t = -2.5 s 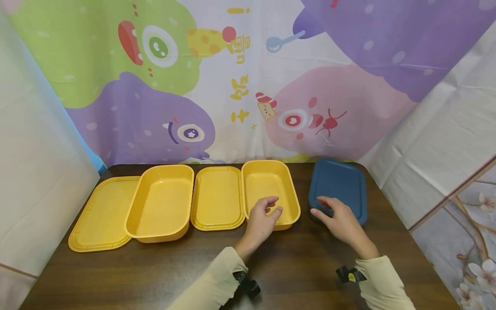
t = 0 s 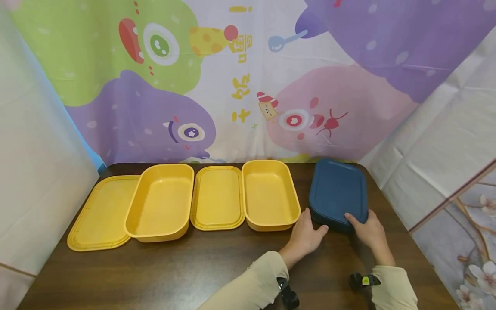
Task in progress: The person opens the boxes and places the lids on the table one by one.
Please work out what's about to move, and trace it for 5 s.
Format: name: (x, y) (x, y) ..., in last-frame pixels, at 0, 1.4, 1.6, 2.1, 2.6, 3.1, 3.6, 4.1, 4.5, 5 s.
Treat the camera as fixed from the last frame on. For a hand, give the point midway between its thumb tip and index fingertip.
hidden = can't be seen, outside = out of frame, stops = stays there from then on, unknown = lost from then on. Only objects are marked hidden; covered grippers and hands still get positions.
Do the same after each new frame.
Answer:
dark blue lid: (339, 191) (338, 192) (337, 191) (336, 191) (331, 193) (326, 194) stops
right hand: (351, 208) (352, 210) (351, 210) (350, 208) (348, 208) (345, 206) (343, 205) (344, 205) (345, 205) (341, 202)

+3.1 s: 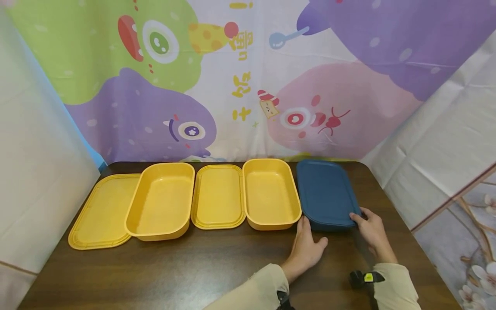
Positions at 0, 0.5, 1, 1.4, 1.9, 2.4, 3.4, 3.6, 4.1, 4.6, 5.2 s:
dark blue box: (330, 222) (329, 221) (329, 222) (329, 223) (328, 222) (321, 222) stops
right hand: (347, 206) (345, 204) (345, 204) (346, 204) (342, 201) (322, 213) (320, 220) stops

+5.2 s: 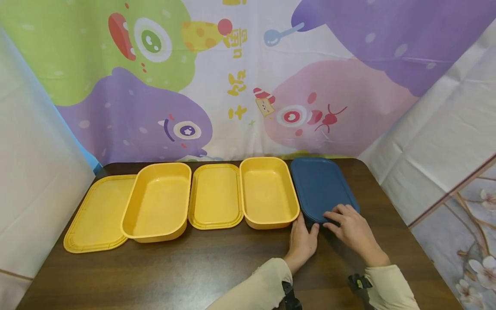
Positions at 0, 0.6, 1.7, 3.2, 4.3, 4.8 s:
dark blue box: (318, 220) (318, 220) (313, 213) (318, 198) (322, 194) (323, 193)
dark blue lid: (323, 189) (323, 189) (325, 186) (331, 180) (337, 175) (341, 174)
right hand: (318, 217) (319, 216) (323, 211) (335, 204) (344, 200) (348, 199)

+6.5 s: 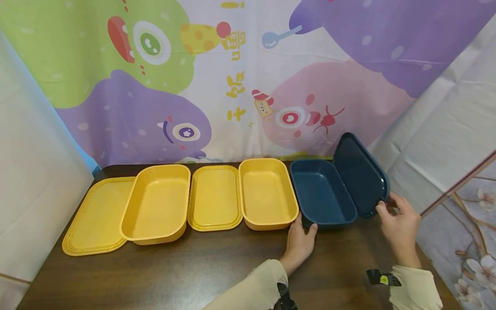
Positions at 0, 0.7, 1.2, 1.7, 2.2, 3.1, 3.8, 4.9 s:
dark blue lid: (360, 175) (368, 178) (368, 181) (369, 185) (368, 186) (368, 189) (367, 192) (365, 196)
right hand: (375, 195) (381, 199) (382, 203) (380, 206) (379, 208) (378, 212) (376, 215) (373, 223)

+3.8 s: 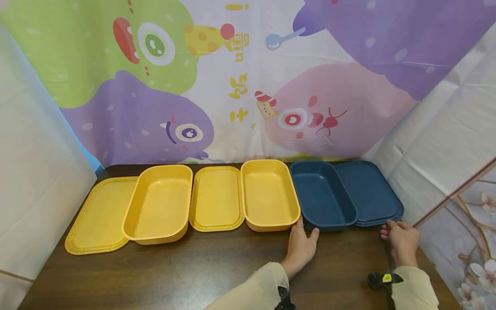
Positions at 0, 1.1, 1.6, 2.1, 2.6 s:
right hand: (378, 218) (375, 226) (375, 227) (370, 228) (358, 214)

